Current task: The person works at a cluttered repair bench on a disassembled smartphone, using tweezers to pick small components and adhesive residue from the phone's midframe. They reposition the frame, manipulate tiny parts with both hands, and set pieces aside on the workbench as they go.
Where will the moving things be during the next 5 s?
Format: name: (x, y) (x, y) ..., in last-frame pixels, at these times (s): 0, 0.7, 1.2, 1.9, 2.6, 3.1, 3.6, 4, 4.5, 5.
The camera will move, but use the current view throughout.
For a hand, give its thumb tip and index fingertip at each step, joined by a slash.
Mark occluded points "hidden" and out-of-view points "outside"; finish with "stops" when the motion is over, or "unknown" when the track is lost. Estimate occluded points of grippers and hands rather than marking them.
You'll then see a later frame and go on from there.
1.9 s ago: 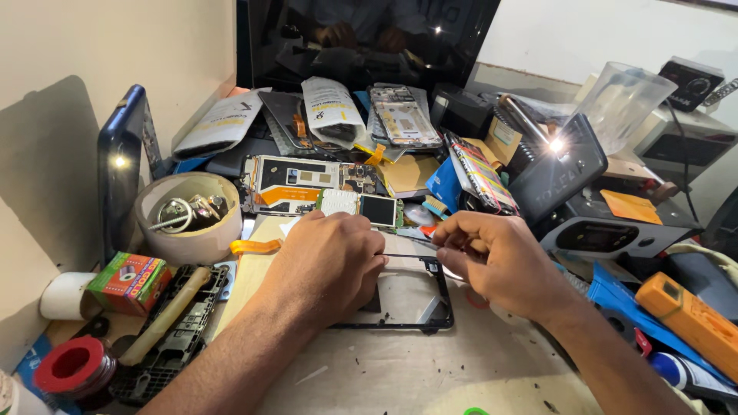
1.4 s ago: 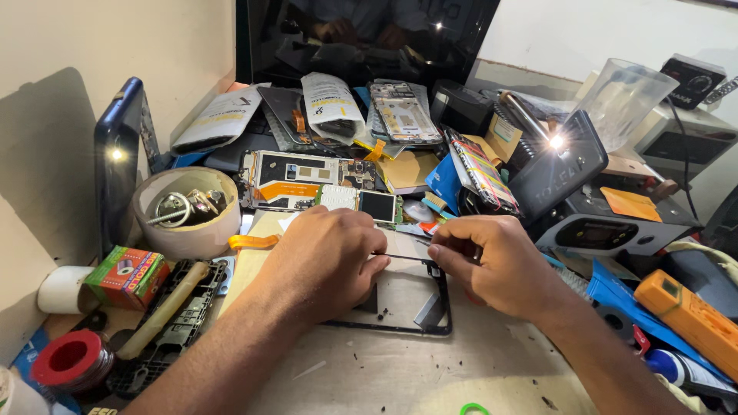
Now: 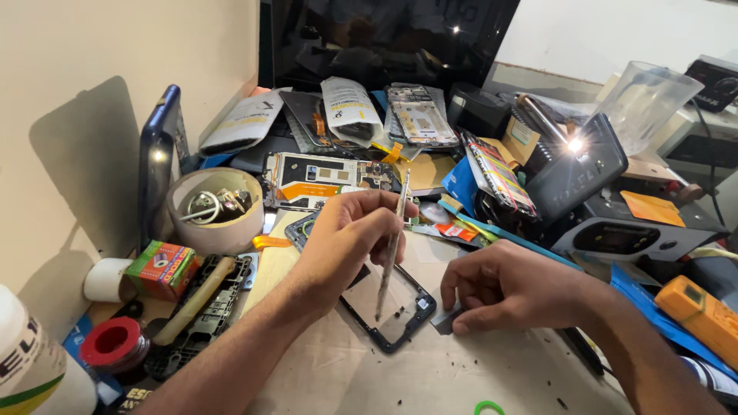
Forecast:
metal tweezers: (392, 248) (347, 264) (341, 230) (343, 239) (339, 249) (337, 226) (357, 229) (375, 228) (373, 234) (375, 236)
small razor blade: (447, 320) (426, 335) (429, 324) (429, 322) (398, 253) (388, 231) (405, 239) (407, 223) (402, 232) (403, 235)
left hand: (392, 222)/(412, 219) (354, 238)/(389, 246) (338, 204)/(380, 200) (343, 228)/(381, 227) (377, 241)/(387, 237) (375, 230)/(376, 205) (390, 240)/(401, 210) (380, 234)/(399, 212) (379, 240)/(395, 217) (379, 242)/(394, 225)
right hand: (456, 333)/(450, 314) (434, 349)/(447, 337) (443, 333)/(447, 314) (435, 339)/(450, 320) (394, 262)/(402, 254) (404, 230)/(396, 225) (414, 230)/(411, 258) (423, 218)/(420, 234) (411, 229)/(413, 240) (411, 233)/(415, 244)

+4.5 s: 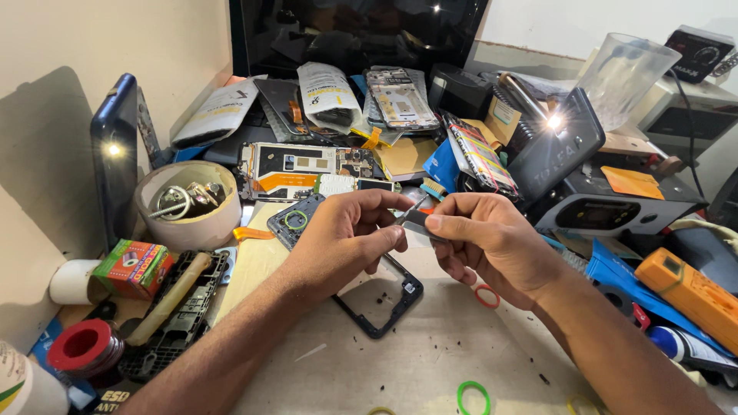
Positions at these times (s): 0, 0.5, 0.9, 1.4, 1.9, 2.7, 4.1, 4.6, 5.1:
small razor blade: (421, 222) (422, 226) (425, 231) (428, 233) (432, 233) (435, 233) hidden hidden hidden
left hand: (400, 233)/(414, 207) (400, 236)/(414, 216) (401, 235)/(411, 218) (405, 239)/(413, 223) (412, 241)/(414, 224) (420, 249)/(418, 223) unknown

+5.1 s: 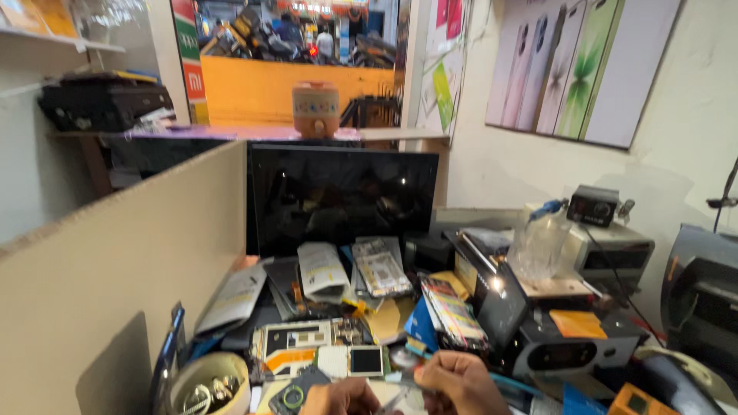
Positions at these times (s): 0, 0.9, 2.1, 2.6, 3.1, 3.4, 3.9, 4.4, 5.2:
metal tweezers: (387, 406) outside outside outside outside outside outside (385, 401) (375, 397)
left hand: (392, 414)/outside outside outside outside outside outside outside (391, 412)/(387, 400) (384, 401)/(379, 396)
right hand: (420, 375)/(428, 386) outside (431, 405)/(432, 411) outside/(406, 411) (412, 410)/(414, 408) outside outside (422, 401)/(424, 402) outside

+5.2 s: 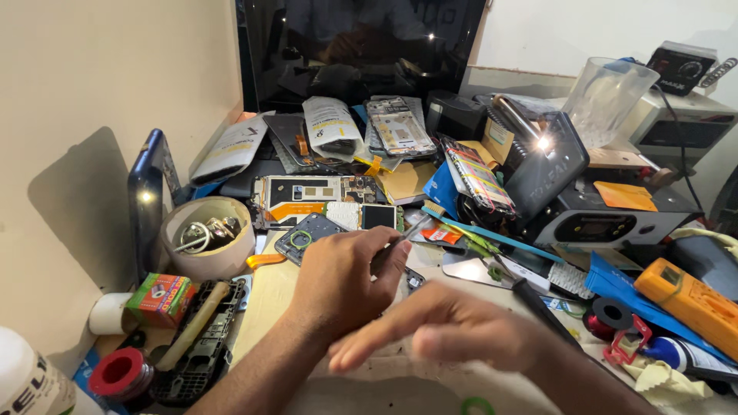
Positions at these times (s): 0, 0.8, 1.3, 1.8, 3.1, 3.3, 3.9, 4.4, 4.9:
metal tweezers: (394, 244) (379, 240) (377, 233) (375, 231) (381, 226) (377, 217) (385, 234) (424, 271) (440, 277)
left hand: (406, 248)/(398, 244) (390, 239)/(375, 253) (390, 232)/(377, 248) (388, 232)/(375, 246) (387, 229)/(375, 243) (383, 216)/(378, 216) (383, 215)/(380, 213) (382, 218)/(393, 229) (359, 200)/(375, 208)
right hand: (419, 349)/(350, 363) (408, 339)/(339, 348) (423, 318)/(354, 344) (410, 329)/(352, 350) (393, 386)/(339, 385) (444, 237)/(416, 277) (403, 271)/(402, 251) (426, 260)/(413, 246) (436, 265)/(434, 258)

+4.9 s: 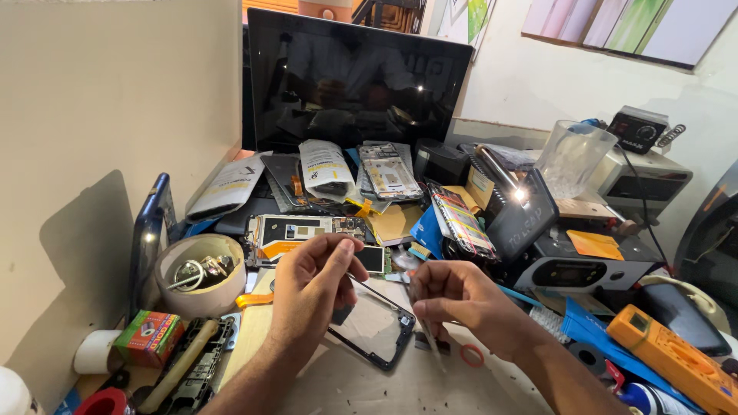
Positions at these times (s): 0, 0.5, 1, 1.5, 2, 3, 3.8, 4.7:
black phone midframe: (357, 314) (351, 320) (395, 385) (402, 390) (370, 397) (339, 391) (335, 381) (329, 382)
metal tweezers: (423, 319) (429, 312) (437, 307) (440, 305) (439, 305) (423, 318) (411, 319) (404, 318)
left hand: (349, 244)/(364, 251) (294, 218)/(311, 225) (376, 327)/(380, 308) (386, 350)/(390, 333) (352, 334)/(375, 301) (357, 325)/(371, 276) (356, 321)/(363, 269) (355, 319)/(364, 276)
right hand: (419, 308)/(418, 301) (409, 323)/(409, 298) (422, 320)/(423, 302) (425, 316)/(428, 313) (429, 322)/(422, 315) (411, 325)/(414, 328) (391, 320)/(399, 310) (392, 325)/(399, 313)

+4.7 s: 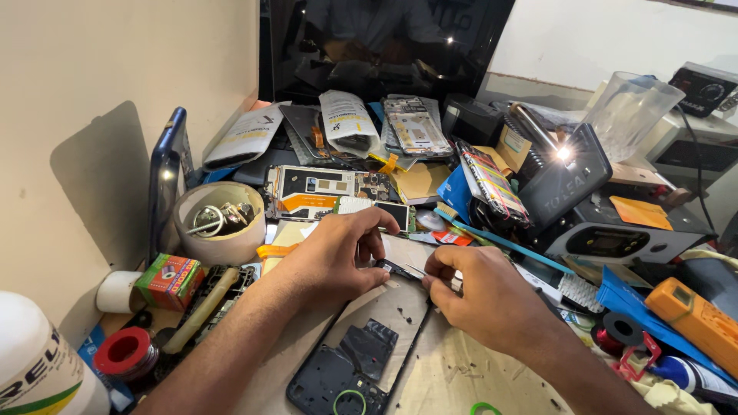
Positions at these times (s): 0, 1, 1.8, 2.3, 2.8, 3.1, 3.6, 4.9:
black phone midframe: (362, 340) (364, 335) (358, 334) (363, 333) (363, 332) (351, 324) (350, 330) (351, 338)
left hand: (384, 277)/(394, 234) (385, 278)/(396, 232) (381, 276)/(392, 230) (385, 274)/(394, 230) (388, 273)/(395, 232) (386, 273)/(396, 232) (388, 281)/(401, 237) (389, 285)/(401, 259)
right hand: (423, 287)/(430, 275) (425, 277)/(429, 271) (422, 276)/(427, 266) (426, 278)/(430, 265) (429, 270)/(430, 259) (427, 285)/(418, 267) (437, 287)/(426, 275) (451, 288)/(438, 281)

